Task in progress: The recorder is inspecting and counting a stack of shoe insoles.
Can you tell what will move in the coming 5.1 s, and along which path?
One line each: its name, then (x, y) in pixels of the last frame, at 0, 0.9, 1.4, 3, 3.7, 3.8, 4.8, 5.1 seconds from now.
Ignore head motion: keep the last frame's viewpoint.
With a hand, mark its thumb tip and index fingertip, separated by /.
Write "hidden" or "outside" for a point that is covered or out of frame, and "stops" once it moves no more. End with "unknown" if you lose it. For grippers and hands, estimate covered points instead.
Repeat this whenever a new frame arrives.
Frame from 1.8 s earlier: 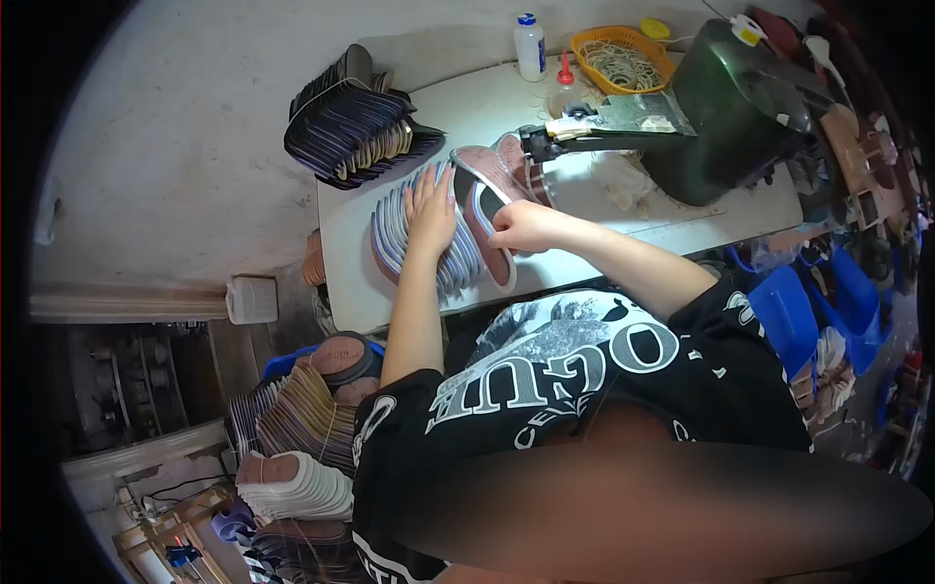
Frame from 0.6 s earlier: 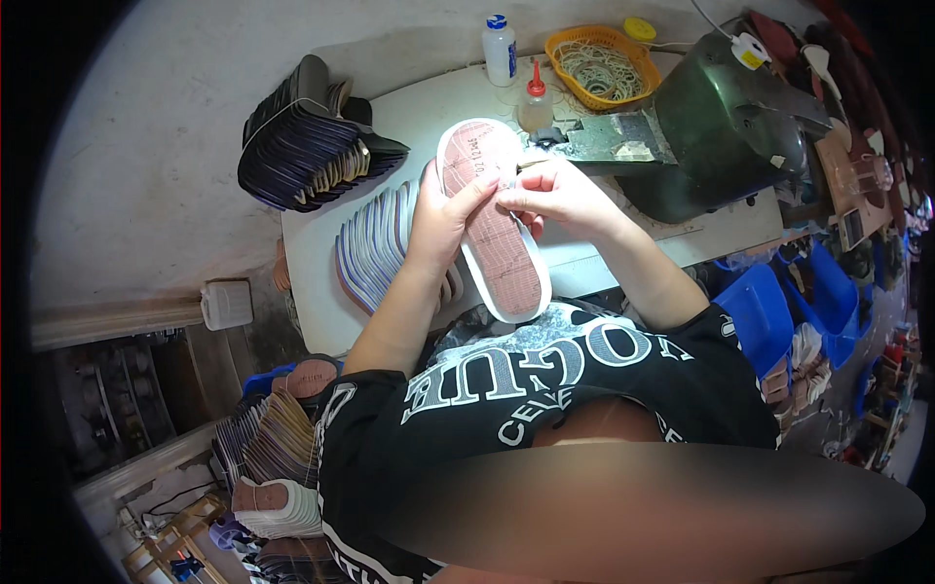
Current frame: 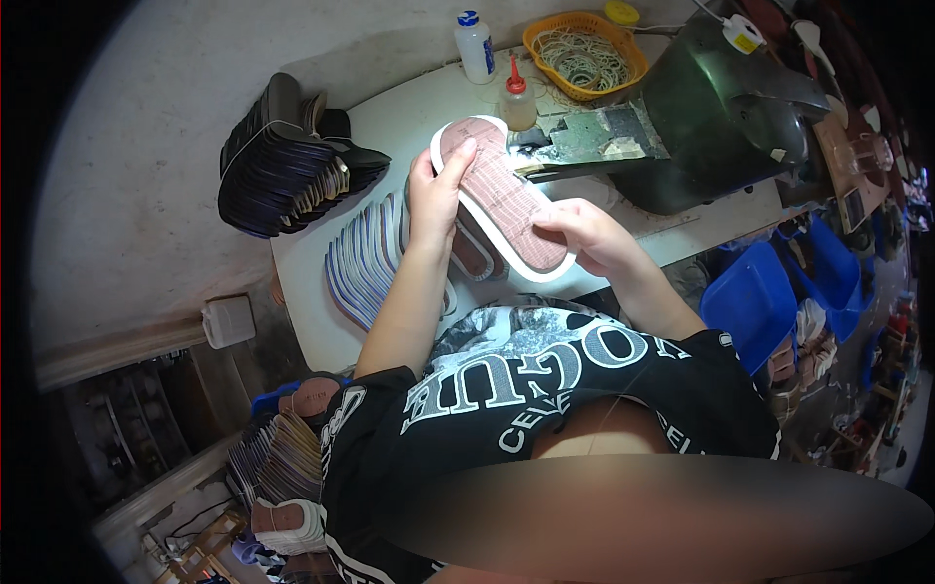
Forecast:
pink insole with white edging: (501, 199) (491, 160) (480, 151) (470, 227) (499, 185) (500, 182) (484, 159) (478, 157)
left hand: (466, 145)/(461, 137) (491, 168)/(504, 135) (495, 159)/(480, 133) (491, 157)/(480, 178) (487, 130)/(466, 152) (490, 132)/(474, 148) (488, 151)/(497, 115) (483, 158)/(483, 139)
right hand: (539, 217)/(518, 228) (521, 178)/(497, 191) (509, 184)/(492, 193) (508, 157)/(497, 166) (513, 205)/(497, 197) (514, 199)/(496, 191) (502, 179)/(479, 189) (518, 165)/(486, 183)

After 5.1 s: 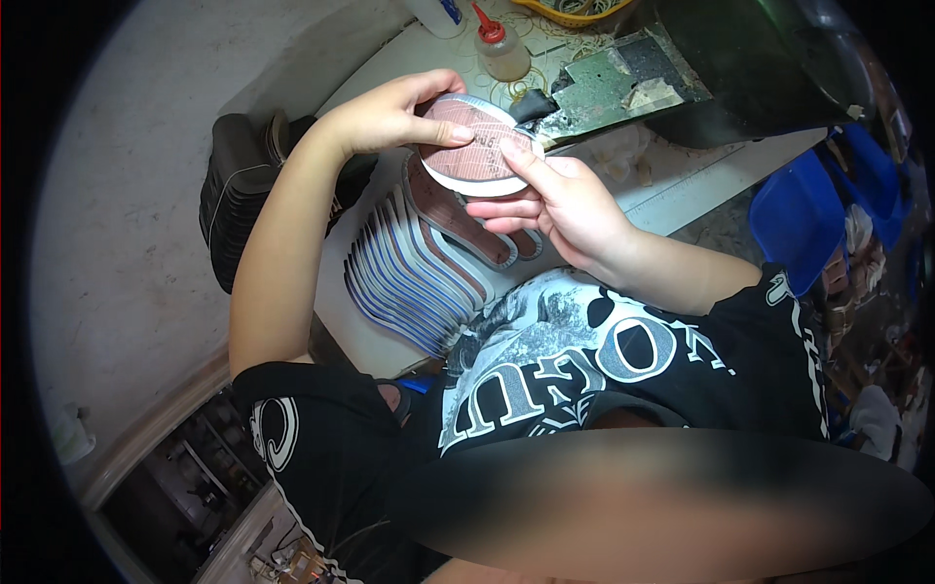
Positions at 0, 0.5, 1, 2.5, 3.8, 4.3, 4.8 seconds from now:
pink insole with white edging: (462, 140) (446, 200) (527, 212) (461, 210) hidden hidden (493, 240)
pink insole with white edging: hidden hidden hidden (438, 236) (506, 232) (493, 207) (511, 170)
left hand: (468, 140)/(464, 110) (466, 151)/(447, 160) (496, 150)/(488, 201) (447, 235)/(427, 231) (455, 185)/(459, 148) (451, 167)/(429, 150) (458, 106)/(454, 92)
right hand: (514, 144)/(481, 169) (504, 136)/(478, 165) (524, 212)/(510, 194) (503, 247)/(501, 220) (519, 207)/(486, 208) (500, 188)/(511, 198) (570, 221)/(557, 238)

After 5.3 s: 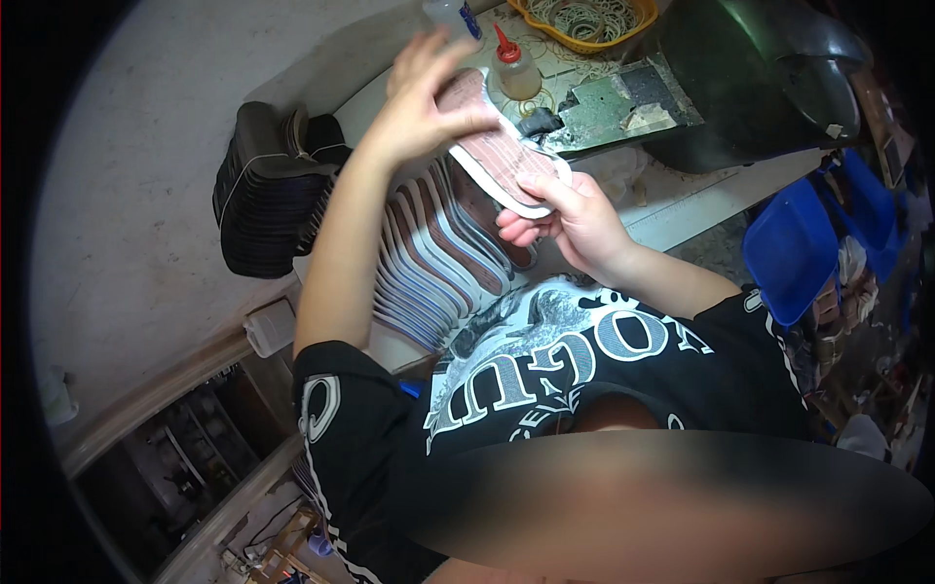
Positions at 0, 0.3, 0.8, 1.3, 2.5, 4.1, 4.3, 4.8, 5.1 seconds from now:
pink insole with white edging: (492, 149) (478, 152) (466, 155) (437, 177) (533, 210) (465, 159) (451, 173) (486, 217) (512, 209)
left hand: (487, 107)/(457, 67) (489, 160)/(470, 124) (492, 155)/(467, 137) (490, 156)/(458, 160) (506, 132)/(479, 189) (478, 147)/(468, 133) (480, 154)/(457, 151) (496, 165)/(469, 199) (508, 174)/(482, 217)
right hand: (530, 179)/(505, 193) (523, 164)/(496, 182) (521, 168)/(492, 183) (523, 149)/(494, 175) (559, 273)/(539, 264) (515, 163)/(486, 172) (519, 154)/(489, 170) (517, 177)/(504, 192) (519, 209)/(509, 204)

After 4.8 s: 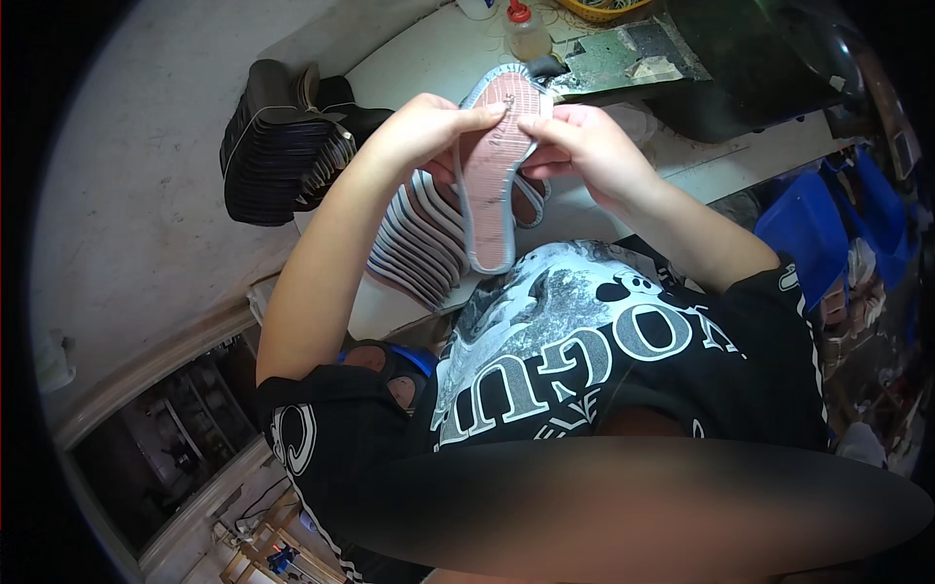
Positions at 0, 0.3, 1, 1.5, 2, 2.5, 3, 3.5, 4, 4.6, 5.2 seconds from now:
pink insole with white edging: (494, 164) (521, 157) (494, 124) (470, 177) (492, 157) (481, 166) (481, 166) hidden hidden hidden hidden
pink insole with white edging: hidden hidden hidden hidden hidden (456, 188) (434, 176) (487, 190) (490, 177) (525, 122) (491, 89)
left hand: (505, 109)/(477, 146) (517, 116)/(490, 162) (464, 77)/(461, 109) (429, 155)/(432, 142) (484, 204)/(476, 184) (480, 235)/(463, 214) (413, 179)/(378, 173) (453, 131)/(450, 97) (463, 128)/(446, 106) (487, 58)/(489, 54) (504, 75)/(505, 38)
right hand: (526, 120)/(512, 137) (527, 152)/(517, 150) (529, 178)/(526, 197) (518, 223)/(519, 227) (520, 198)/(536, 198) (521, 218)/(557, 213) (506, 208)/(490, 186) (500, 187)/(479, 192) (498, 171)/(514, 184) (574, 170)/(558, 190) (533, 107)/(510, 121)

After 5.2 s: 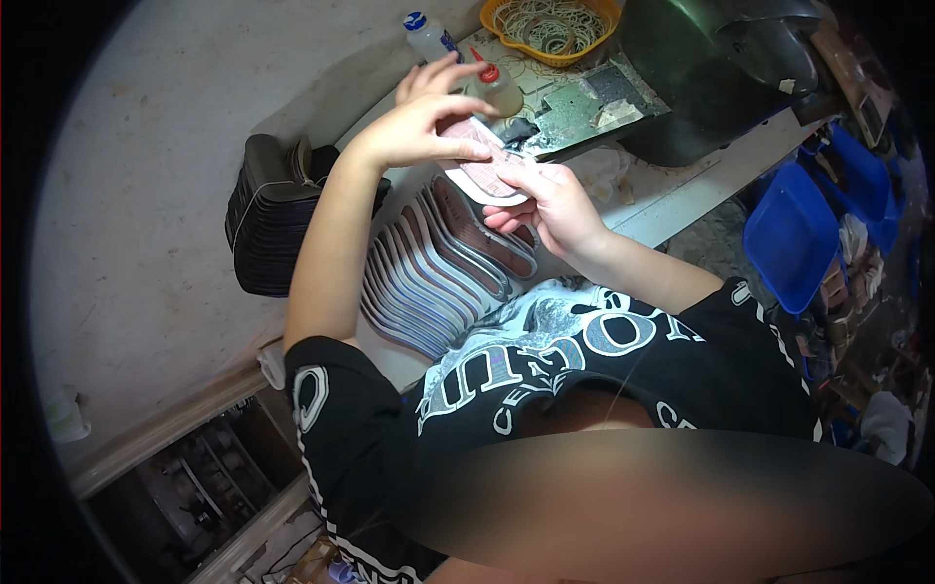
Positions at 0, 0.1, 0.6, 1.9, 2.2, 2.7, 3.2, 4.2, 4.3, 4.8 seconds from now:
pink insole with white edging: (470, 155) (462, 155) (472, 134) (456, 240) (508, 245) (487, 195) (482, 176) (468, 164) (463, 188) (512, 230)
left hand: (481, 139)/(477, 101) (482, 155)/(477, 129) (478, 160)/(460, 140) (488, 175)/(478, 206) (498, 173)/(488, 215) (483, 138)/(457, 192) (481, 167)/(478, 157) (469, 160)/(452, 157) (471, 162)/(455, 171) (503, 168)/(477, 219)
right hand: (509, 168)/(491, 183) (510, 168)/(491, 184) (505, 178)/(483, 195) (509, 157)/(496, 181) (513, 167)/(503, 185) (545, 242)/(530, 239) (508, 195)/(495, 207) (503, 160)/(479, 185) (498, 163)/(477, 185) (508, 209)/(497, 201)

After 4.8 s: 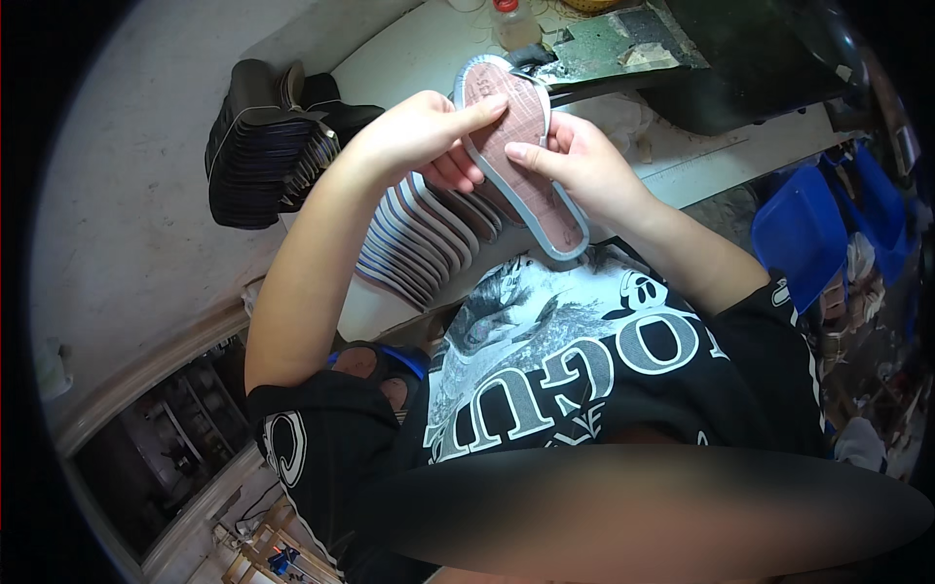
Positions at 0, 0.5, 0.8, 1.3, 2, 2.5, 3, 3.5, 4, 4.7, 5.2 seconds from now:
pink insole with white edging: (516, 155) (507, 98) (449, 111) (408, 180) (373, 189) stops
pink insole with white edging: hidden hidden hidden hidden (434, 205) (397, 208) (462, 163) (493, 160) (508, 124) (478, 92) (443, 99)
left hand: (513, 98)/(477, 155) (489, 92)/(464, 131) (444, 57)/(438, 97) (432, 217)/(441, 200) (436, 224)/(435, 222) (425, 209)/(399, 194) (416, 125)/(436, 101) (437, 115)/(439, 102) (456, 67)/(459, 66) (483, 86)/(483, 53) (478, 92)/(460, 85)
right hand: (513, 145)/(501, 136) (570, 173)/(563, 183) (514, 148)/(508, 163) (507, 206)/(503, 181) (493, 234)/(483, 207) (470, 254)/(434, 220) (487, 180)/(466, 170) (487, 131)/(508, 154) (564, 164)/(558, 186) (515, 113)/(484, 124) (516, 88)/(487, 120)

